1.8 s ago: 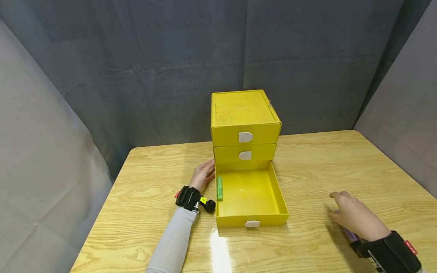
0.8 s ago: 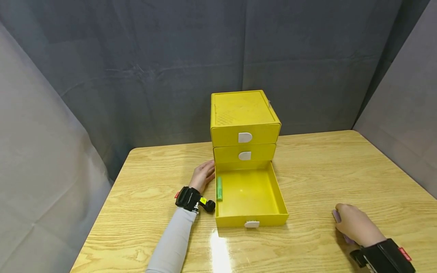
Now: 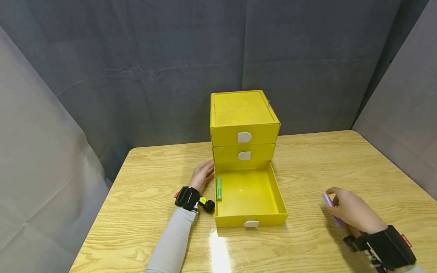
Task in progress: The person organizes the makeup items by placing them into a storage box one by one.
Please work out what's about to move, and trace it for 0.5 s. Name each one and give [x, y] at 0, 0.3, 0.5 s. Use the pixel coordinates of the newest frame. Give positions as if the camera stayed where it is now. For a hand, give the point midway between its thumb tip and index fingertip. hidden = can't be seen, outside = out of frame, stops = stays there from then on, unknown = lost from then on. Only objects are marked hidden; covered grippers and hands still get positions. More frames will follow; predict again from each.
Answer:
purple lip balm tube: [333, 211] [324, 182] [308, 171]
right hand: [327, 199] [318, 174] [304, 163]

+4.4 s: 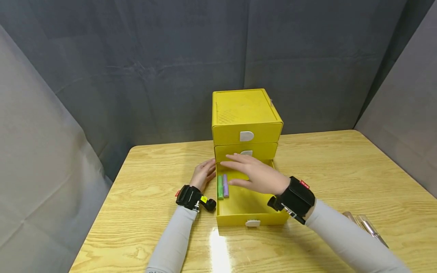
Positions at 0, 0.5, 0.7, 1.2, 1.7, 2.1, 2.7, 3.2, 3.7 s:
beige makeup tube: [349, 217] [349, 217] [349, 217] [349, 217] [349, 217] [360, 233] [358, 232] [348, 222] [305, 180]
right hand: [228, 174] [269, 171] [292, 171] [333, 191] [343, 208] [343, 214] [343, 219] [335, 203] [299, 168]

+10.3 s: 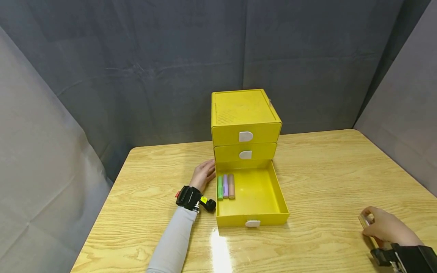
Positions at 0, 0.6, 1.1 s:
clear and gold lipstick: [369, 231] [360, 211] [311, 173]
right hand: [361, 222] [352, 200] [306, 166]

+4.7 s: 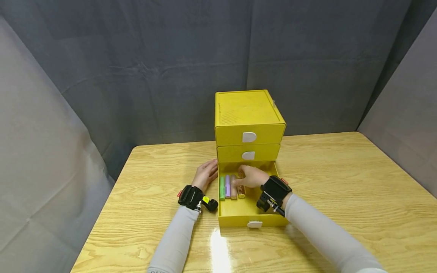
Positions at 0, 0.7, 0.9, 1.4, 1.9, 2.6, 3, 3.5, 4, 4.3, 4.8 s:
yellow drawer with white handle: [252, 197] [252, 197] [252, 197] [252, 197] [252, 197] [253, 197] [253, 194] [251, 187] [249, 180] [248, 177] [247, 172]
right hand: [237, 177] [235, 185] [240, 193] [251, 228] [254, 228] [256, 225] [256, 220] [254, 208] [250, 192] [249, 185] [247, 176]

